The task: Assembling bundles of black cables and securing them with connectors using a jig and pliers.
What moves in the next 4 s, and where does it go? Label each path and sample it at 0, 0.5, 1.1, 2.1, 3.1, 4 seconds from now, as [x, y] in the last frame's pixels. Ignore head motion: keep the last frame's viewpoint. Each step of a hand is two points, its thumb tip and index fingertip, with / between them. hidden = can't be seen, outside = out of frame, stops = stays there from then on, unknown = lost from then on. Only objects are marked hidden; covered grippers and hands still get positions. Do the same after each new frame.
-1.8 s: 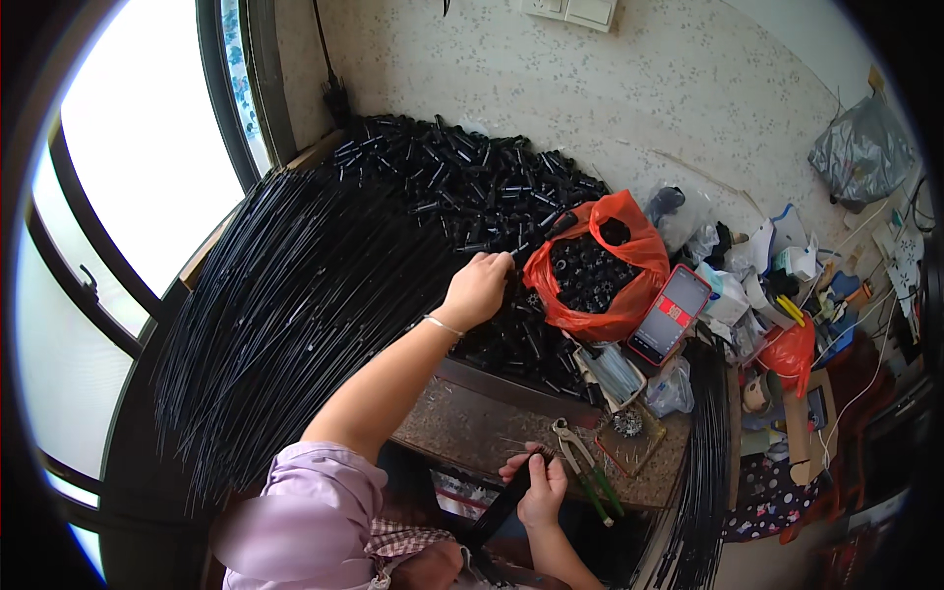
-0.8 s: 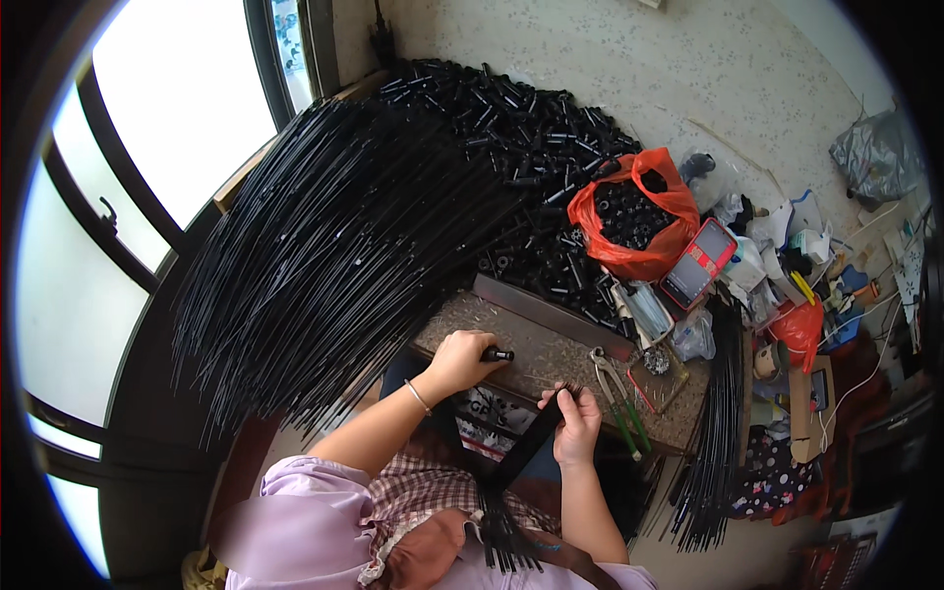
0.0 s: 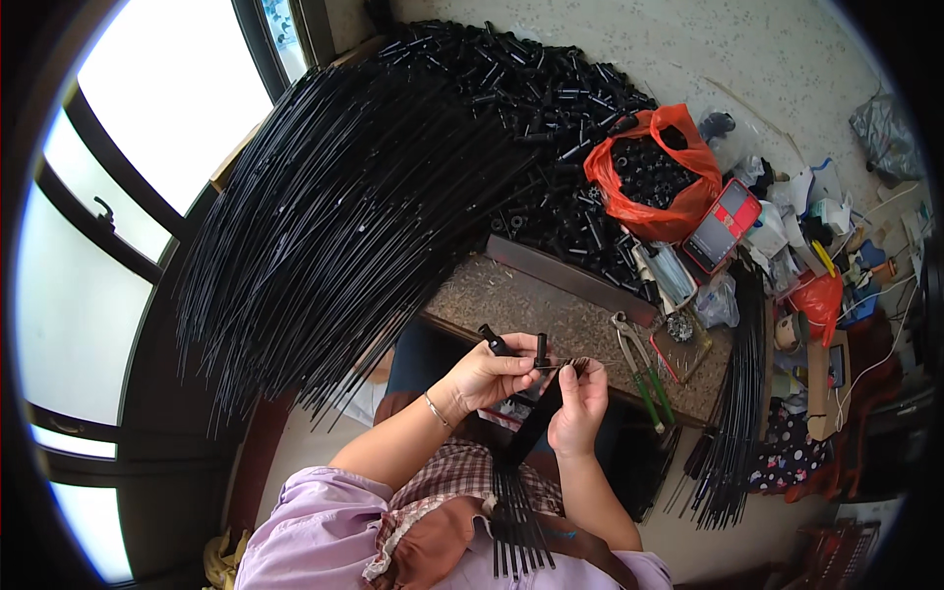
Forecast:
bundle of thin black rods: [516, 454] [524, 439] [526, 442] [525, 440] [539, 451] [535, 473]
black plastic connector: [541, 351] [549, 341] [550, 345] [553, 348] [554, 361] [575, 353]
black plastic connector: [494, 342] [502, 325] [501, 329] [502, 364] [520, 347] hidden
left hand: [538, 373]/[551, 358] [544, 365]/[548, 350] [544, 367]/[551, 352] [556, 386]/[560, 358] [552, 385]/[555, 376] [618, 383]/[627, 380]
right hand: [581, 381]/[585, 374] [574, 374]/[580, 367] [568, 378]/[577, 371] [571, 379]/[579, 369] [574, 394]/[551, 386] [577, 415]/[570, 415]

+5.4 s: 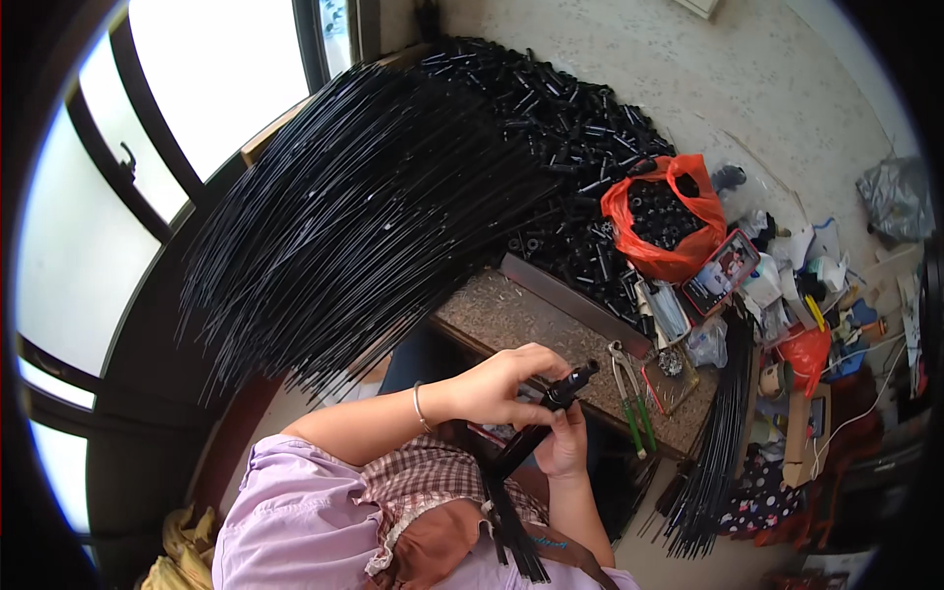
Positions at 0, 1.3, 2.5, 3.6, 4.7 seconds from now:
bundle of thin black rods: [504, 465] [522, 441] [521, 445] [569, 379] [605, 341]
black plastic connector: [569, 383] [583, 378] [581, 379] [611, 363] [618, 330]
left hand: [562, 440]/[581, 393] [561, 402]/[559, 396] [561, 399]/[556, 399] [604, 412]/[608, 376] [622, 385]/[632, 369]
right hand: [569, 428]/[558, 406] [578, 427]/[564, 396] [577, 427]/[564, 387] [591, 409]/[600, 400] [612, 378]/[640, 343]

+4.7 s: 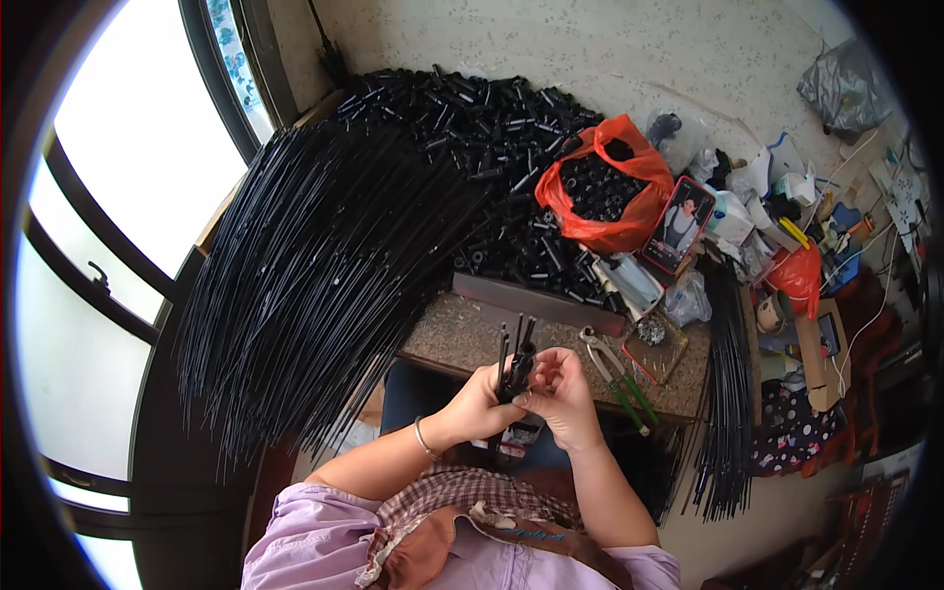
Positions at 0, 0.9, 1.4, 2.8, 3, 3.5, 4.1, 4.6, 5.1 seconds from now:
bundle of thin black rods: [512, 381] [467, 433] [385, 396] [375, 399] [331, 393] [349, 387] [382, 370] [394, 388] [357, 415]
black plastic connector: [522, 367] [486, 429] [402, 386] [390, 389] [342, 383] [363, 388] [394, 370] [406, 391] [363, 387]
green-handled pliers: [614, 376] [570, 416] [559, 418] [550, 442] [525, 470] [513, 454] [510, 455] [526, 449] [558, 409]
left hand: [542, 417]/[546, 400] [513, 503]/[517, 406] [460, 518]/[445, 377] [435, 533]/[424, 437] [384, 534]/[400, 444] [411, 525]/[410, 436] [459, 482]/[444, 442] [469, 458]/[443, 415] [375, 478]/[414, 449]
right hand: [524, 414]/[553, 371] [566, 496]/[571, 475] [578, 536]/[587, 526] [514, 507]/[531, 472] [487, 564]/[490, 552] [471, 543]/[468, 518] [457, 537]/[460, 533] [494, 522]/[500, 507] [558, 527]/[568, 514]

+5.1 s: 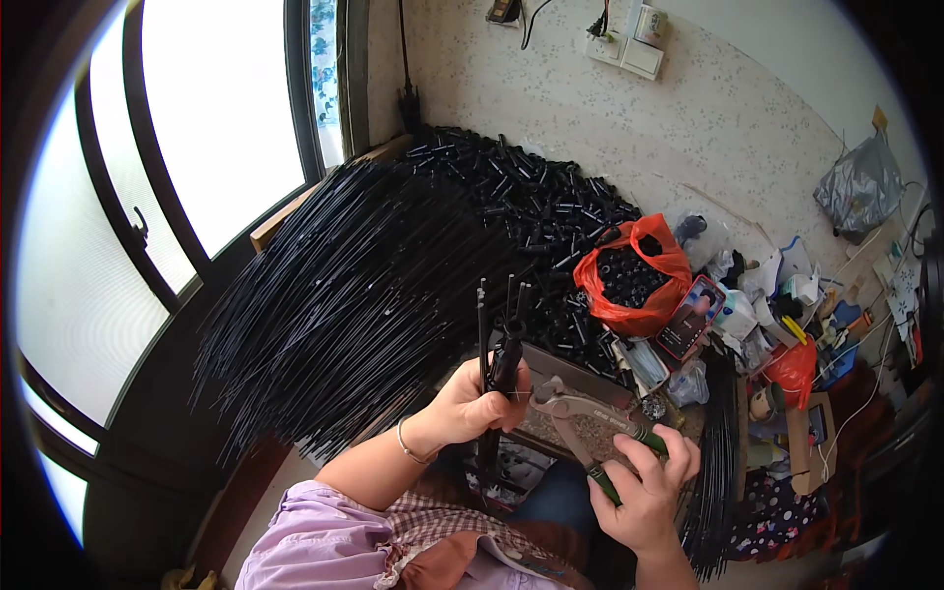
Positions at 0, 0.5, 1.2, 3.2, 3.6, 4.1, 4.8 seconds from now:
bundle of thin black rods: [497, 376] [512, 355] [525, 350] [580, 344] [623, 348] [601, 384] [612, 401]
black plastic connector: [509, 354] [533, 354] [537, 347] [587, 346] [629, 351] [609, 388] [618, 406]
green-handled pliers: [593, 431] [557, 474] [550, 455] [685, 364] [662, 353] [654, 373] [656, 389]
left hand: [511, 423]/[528, 413] [526, 413]/[539, 391] [575, 418]/[567, 392] [624, 399]/[611, 366] [656, 402]/[646, 373] [632, 449]/[625, 415] [637, 462]/[626, 435]
right hand: [608, 503]/[619, 489] [601, 531]/[582, 529] [549, 520]/[544, 491] [685, 396]/[692, 393] [679, 394]/[684, 384] [681, 407]/[681, 402] [683, 417]/[682, 410]

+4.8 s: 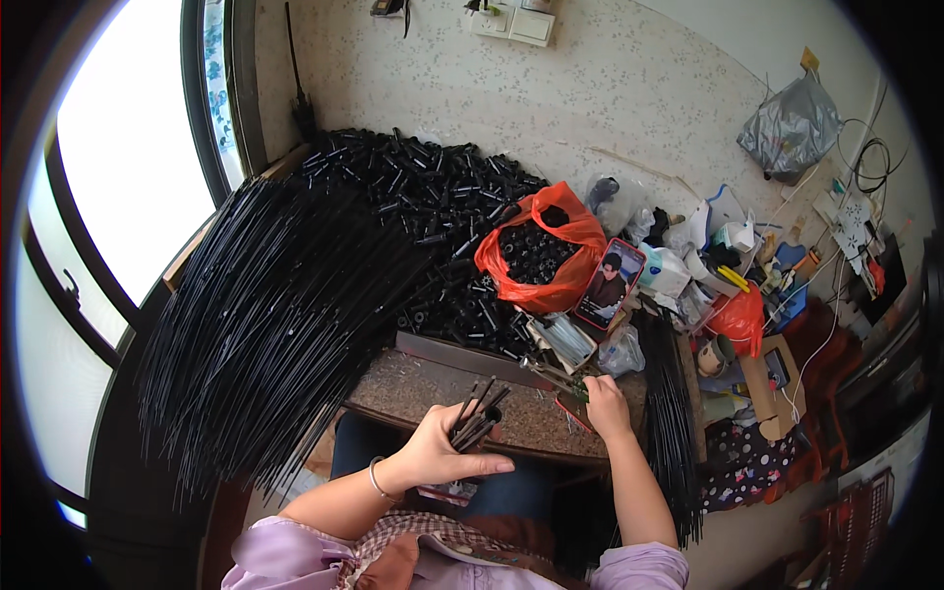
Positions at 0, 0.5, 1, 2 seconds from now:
bundle of thin black rods: [475, 419] [472, 415] [443, 436] [435, 454]
black plastic connector: [484, 423] [483, 420] [454, 437] [448, 455]
green-handled pliers: [561, 379] [584, 353] [549, 435] [534, 446]
left hand: [517, 485]/[501, 455] [509, 470]/[500, 439] [493, 499]/[477, 409] [477, 521]/[472, 450]
right hand: [598, 405]/[596, 398] [581, 396]/[589, 385] [481, 463]/[506, 450] [457, 491]/[482, 472]

